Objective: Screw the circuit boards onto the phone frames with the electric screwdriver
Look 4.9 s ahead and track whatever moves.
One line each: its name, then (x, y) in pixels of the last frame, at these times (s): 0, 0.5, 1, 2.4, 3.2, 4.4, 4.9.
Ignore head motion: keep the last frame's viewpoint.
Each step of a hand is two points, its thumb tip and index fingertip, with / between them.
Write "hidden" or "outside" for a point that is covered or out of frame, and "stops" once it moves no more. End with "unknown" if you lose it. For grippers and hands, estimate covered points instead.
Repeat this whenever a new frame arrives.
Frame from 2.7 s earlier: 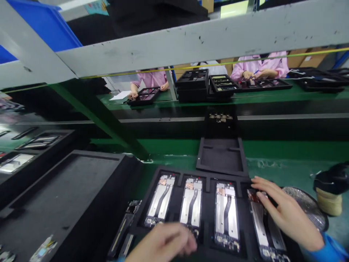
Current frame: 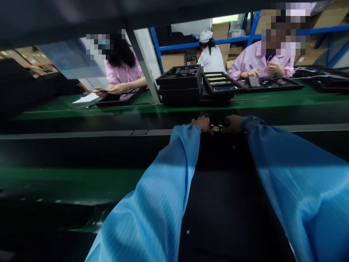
small circuit board: (214, 128) (214, 129) (213, 124) outside outside outside outside
small circuit board: (221, 128) (224, 128) (228, 127) outside outside outside outside
left hand: (213, 135)/(211, 125) (215, 131)/(212, 125) (213, 123)/(212, 120) outside outside outside outside

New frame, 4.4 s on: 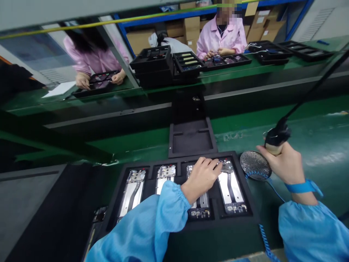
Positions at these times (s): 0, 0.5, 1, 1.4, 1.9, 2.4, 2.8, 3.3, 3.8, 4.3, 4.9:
electric screwdriver with taped grip: (276, 141) (304, 148) (281, 143) (281, 144) (286, 145) (282, 144) (281, 144) (281, 145) (281, 145) (280, 145) (285, 143)
left hand: (215, 170)/(221, 165) (221, 171)/(220, 166) (221, 171)/(222, 167) (222, 173)/(223, 166) (234, 194)/(239, 199) (222, 172)/(225, 164) (223, 177)/(225, 171) (224, 174)/(224, 164) (225, 177)/(224, 163) (220, 175)/(223, 168) (221, 174)/(223, 165)
right hand: (259, 149)/(267, 147) (306, 136)/(296, 135) (297, 142)/(269, 135) (301, 141)/(271, 134) (308, 142)/(276, 135) (307, 141)/(276, 135) (306, 140)/(275, 135) (302, 141)/(275, 135) (307, 142)/(275, 136) (304, 141)/(276, 135) (301, 139)/(287, 132)

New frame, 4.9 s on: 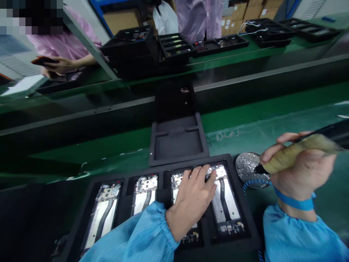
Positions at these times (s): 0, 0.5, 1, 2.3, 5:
electric screwdriver with taped grip: (300, 151) (288, 149) (287, 159) (289, 151) hidden
left hand: (213, 183)/(216, 172) (210, 179)/(216, 172) (212, 181)/(217, 173) (212, 180)/(216, 172) (207, 186)/(210, 179)
right hand: (331, 149)/(301, 134) (315, 155)/(271, 145) (321, 159)/(261, 144) (316, 151)/(270, 144) unknown

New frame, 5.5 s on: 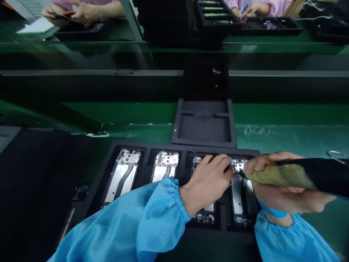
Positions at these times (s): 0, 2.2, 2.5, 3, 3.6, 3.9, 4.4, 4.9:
black foam tray with four phone slots: (183, 189) (202, 119) stops
electric screwdriver with taped grip: (300, 175) outside outside (347, 169) (339, 169) (337, 167) stops
silver phone frame with black ribbon cable: (203, 193) (219, 114) (216, 111) (216, 111) (227, 167) (226, 195) (239, 213) (239, 211)
small circuit board: (197, 162) (215, 100) (212, 100) (212, 99) (236, 154) (232, 180) (238, 184) (238, 183)
left hand: (230, 175)/(229, 172) (233, 117)/(222, 110) (234, 118)/(230, 108) (230, 120)/(234, 106) (220, 192)/(245, 186) (230, 219)/(239, 207) (232, 193)/(235, 183) (231, 194)/(234, 186)
right hand: (326, 177)/(275, 161) outside outside outside/(319, 158) outside/(317, 157) outside/(315, 153) outside/(315, 152) outside/(314, 152)

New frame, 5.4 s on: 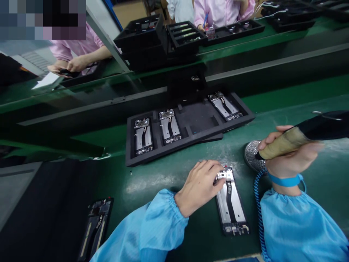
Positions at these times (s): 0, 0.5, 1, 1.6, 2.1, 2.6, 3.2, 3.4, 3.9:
electric screwdriver with taped grip: (293, 139) (294, 138) (293, 138) (294, 139) (296, 139) (293, 158) (265, 156) (265, 156) (308, 147)
left hand: (225, 177)/(225, 169) (224, 169)/(221, 171) (225, 166)/(226, 169) (223, 183)/(225, 171) (220, 184)/(225, 174) (222, 183)/(225, 173) (220, 182)/(225, 172) (220, 182)/(225, 171) (219, 179)/(226, 169)
right hand: (327, 141)/(278, 131) (324, 143)/(278, 130) (323, 142)/(277, 131) (332, 143)/(279, 133) (334, 146)/(280, 136) (336, 168)/(275, 148) (288, 158)/(248, 149) (279, 161)/(247, 150) outside/(293, 135)

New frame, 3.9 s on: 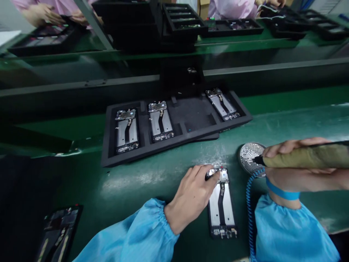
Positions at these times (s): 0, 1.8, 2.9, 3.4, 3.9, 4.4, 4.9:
electric screwdriver with taped grip: (311, 156) (314, 155) (300, 148) (264, 170) (259, 167) (306, 148) (302, 154)
silver phone frame with black ribbon cable: (221, 203) (227, 194) (228, 191) (226, 192) (224, 193) (197, 187) (193, 107)
small circuit board: (219, 175) (224, 169) (224, 166) (221, 166) (220, 167) (212, 174) (192, 95)
left hand: (213, 183)/(220, 173) (220, 179)/(220, 168) (214, 179)/(218, 169) (215, 179)/(217, 171) (223, 190)/(218, 166) (188, 198)/(192, 177) (201, 108)/(188, 105)
right hand: outside/(295, 143) outside/(294, 145) (331, 156)/(285, 141) (284, 173)/(244, 161) (290, 174)/(248, 157) (331, 151)/(282, 141) (312, 158)/(280, 145)

